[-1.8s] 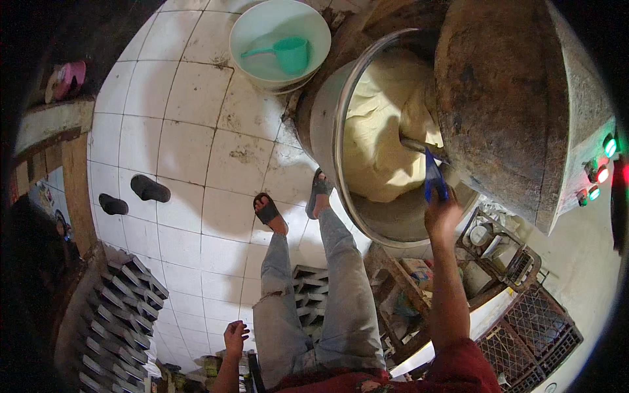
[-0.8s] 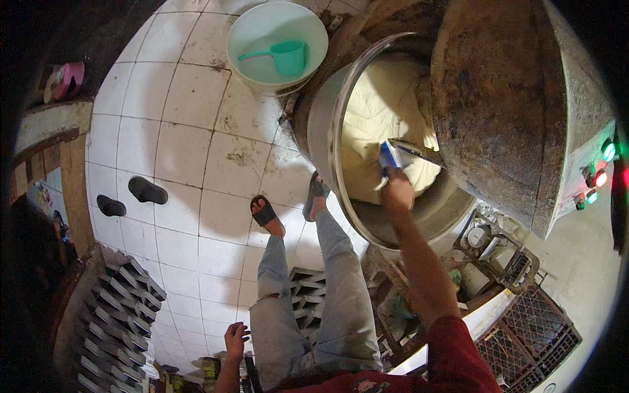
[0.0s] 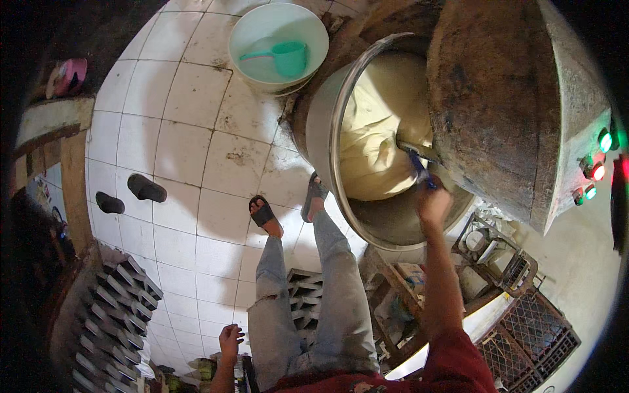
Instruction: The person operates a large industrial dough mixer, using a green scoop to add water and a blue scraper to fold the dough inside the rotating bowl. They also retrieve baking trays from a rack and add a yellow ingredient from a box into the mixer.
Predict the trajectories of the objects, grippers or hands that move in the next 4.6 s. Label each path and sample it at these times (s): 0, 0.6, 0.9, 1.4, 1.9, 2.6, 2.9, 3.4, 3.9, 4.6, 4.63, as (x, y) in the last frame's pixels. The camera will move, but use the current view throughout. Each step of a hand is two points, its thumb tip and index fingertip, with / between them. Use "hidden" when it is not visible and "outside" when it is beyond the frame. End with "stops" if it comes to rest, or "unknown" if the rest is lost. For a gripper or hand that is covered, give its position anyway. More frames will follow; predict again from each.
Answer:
blue plastic dough scraper: (421, 171) (380, 160) (417, 174) (405, 156) (390, 153) (421, 206) (377, 167) (386, 176) (386, 193) (439, 218) (436, 200)
right hand: (422, 190)/(424, 185) (392, 181)/(391, 172) (421, 187)/(421, 176) (405, 178)/(405, 167) (394, 182)/(397, 172) (423, 211)/(424, 201) (384, 187)/(387, 181) (397, 194)/(395, 180) (391, 205)/(387, 189) (434, 216)/(432, 201) (437, 207)/(436, 192)

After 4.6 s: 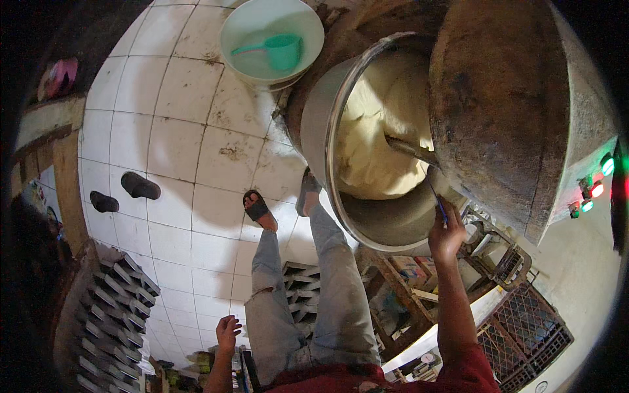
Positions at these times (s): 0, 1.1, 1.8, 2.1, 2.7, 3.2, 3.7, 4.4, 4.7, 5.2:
blue plastic dough scraper: (438, 204) (416, 158) (375, 196) (420, 163) (380, 152) (380, 180) hidden hidden hidden hidden
left hand: (232, 318)/(233, 317) (243, 311)/(243, 309) (234, 317)/(234, 314) (236, 313)/(235, 311) (235, 316)/(235, 314) (234, 313)/(234, 311) (234, 289)/(233, 287) (285, 309)/(284, 309) (292, 322)/(291, 322) (288, 311)/(289, 312)
right hand: (439, 211)/(439, 196) (419, 188)/(421, 175) (386, 206)/(379, 194) (421, 180)/(422, 171) (388, 174)/(389, 161) (380, 191)/(380, 178) unknown

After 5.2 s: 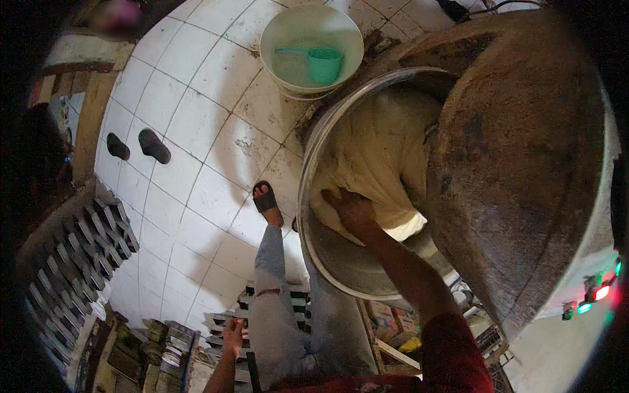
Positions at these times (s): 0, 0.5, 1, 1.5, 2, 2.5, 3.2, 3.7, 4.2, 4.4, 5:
large mass of pale dough: (374, 165) (363, 173) (364, 167) (368, 160) (379, 153) (368, 160) (372, 160) (368, 166) (374, 163) (374, 162) (385, 165)
left hand: (240, 319)/(241, 319) (229, 324)/(230, 324) (228, 320)/(230, 318) (226, 321)/(228, 321) (229, 319)/(229, 318) (226, 318)/(228, 318) (229, 320)/(232, 322) (229, 312)/(231, 312) (220, 312)/(222, 310) (221, 314)/(222, 313) (215, 312)/(216, 312)
right hand: (340, 207)/(334, 191) (359, 254)/(351, 235) (350, 256)/(348, 232) (333, 205)/(325, 182) (344, 202)/(333, 186) (356, 252)/(343, 230) (350, 233)/(343, 205) (379, 234)/(382, 208) (374, 208)/(389, 177) (350, 202)/(372, 172) (337, 206)/(336, 193)

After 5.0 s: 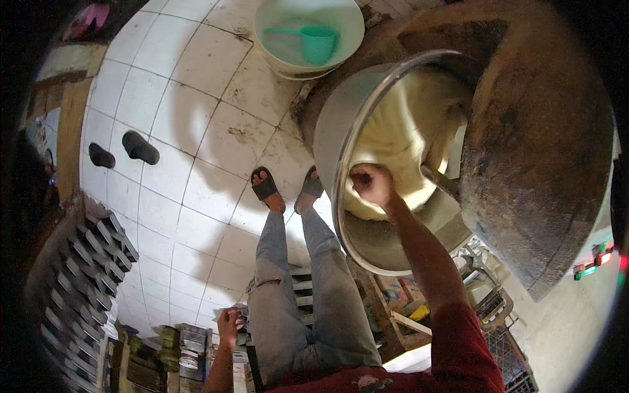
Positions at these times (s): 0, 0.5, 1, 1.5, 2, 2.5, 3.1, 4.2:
large mass of pale dough: (401, 142) (397, 137) (383, 138) (380, 139) (392, 137) (392, 135) (381, 157) (381, 157)
left hand: (235, 311)/(236, 310) (234, 309)/(234, 308) (237, 313)/(237, 312) (241, 313)/(241, 311) (246, 308)/(246, 306) (236, 308)/(236, 306) (212, 300)/(213, 300) (153, 208)/(155, 218)
right hand: (353, 185)/(351, 172) (350, 178)/(338, 167) (367, 211)/(352, 187) (391, 208)/(402, 175) (381, 181)/(404, 152) (352, 182)/(385, 153) (370, 235)/(370, 224) (314, 314)/(318, 309)

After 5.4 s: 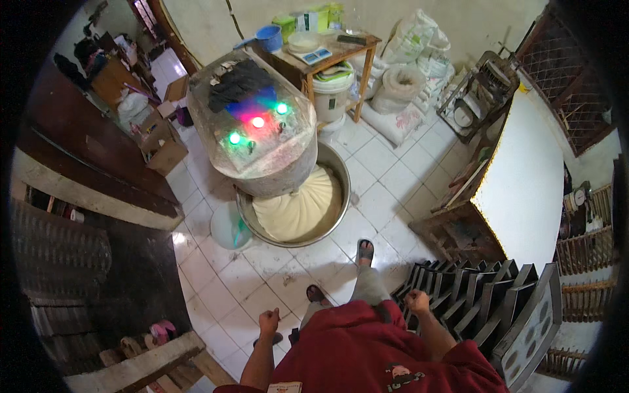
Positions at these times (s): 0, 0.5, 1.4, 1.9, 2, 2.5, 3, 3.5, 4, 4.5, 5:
stack of metal baking trays: (486, 309) (486, 309) (486, 309) (486, 309) (486, 309) (486, 309) (486, 309) (486, 309) (486, 309) (488, 322) (483, 328)
left hand: (278, 307)/(276, 311) (325, 261)/(321, 265) (373, 139)/(368, 145) (389, 115)/(385, 122) (407, 116)/(404, 124) (460, 160)/(461, 165) (474, 192)/(472, 194) (461, 262)/(456, 262) (450, 275)/(446, 275) (485, 255)/(481, 256) (478, 262)/(469, 264)
right hand: (409, 296)/(410, 295) (422, 219)/(422, 218) (459, 156)/(458, 160) (408, 95)/(408, 97) (406, 90)/(408, 92) (378, 117)/(375, 119) (403, 179)/(399, 182) (417, 247)/(412, 255) (431, 271)/(426, 276) (406, 327)/(404, 326) (422, 327)/(427, 322)

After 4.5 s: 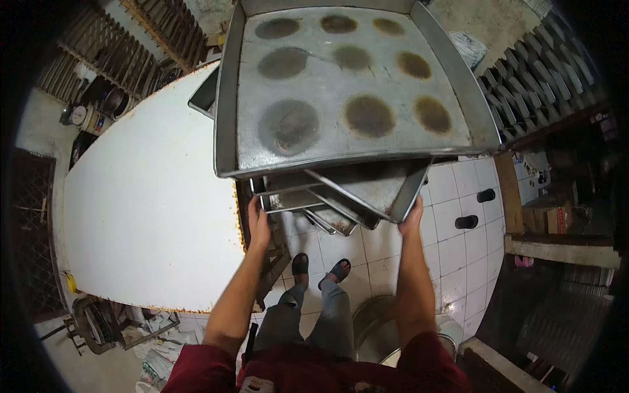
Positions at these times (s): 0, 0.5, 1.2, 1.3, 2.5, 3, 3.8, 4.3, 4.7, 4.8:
stack of metal baking trays: (344, 123) (352, 117) (349, 118) (340, 121) (347, 117) (352, 109) (340, 107) (330, 112) (339, 126) (339, 120)
left hand: (267, 204)/(267, 199) (272, 192)/(281, 194) (254, 192)/(261, 185) (245, 198)/(255, 190) (257, 192)/(268, 187) (269, 185)/(277, 188) (259, 179)/(270, 182) (199, 133)/(233, 138) (201, 167)/(228, 162) (196, 162)/(225, 155)
right hand: (415, 198)/(409, 193) (406, 187)/(392, 182) (339, 229)/(340, 223) (334, 231)/(335, 225) (425, 183)/(411, 181) (352, 207)/(352, 201) (366, 207)/(367, 198) (346, 230)/(345, 224) (487, 187)/(467, 173) (486, 161)/(459, 154)

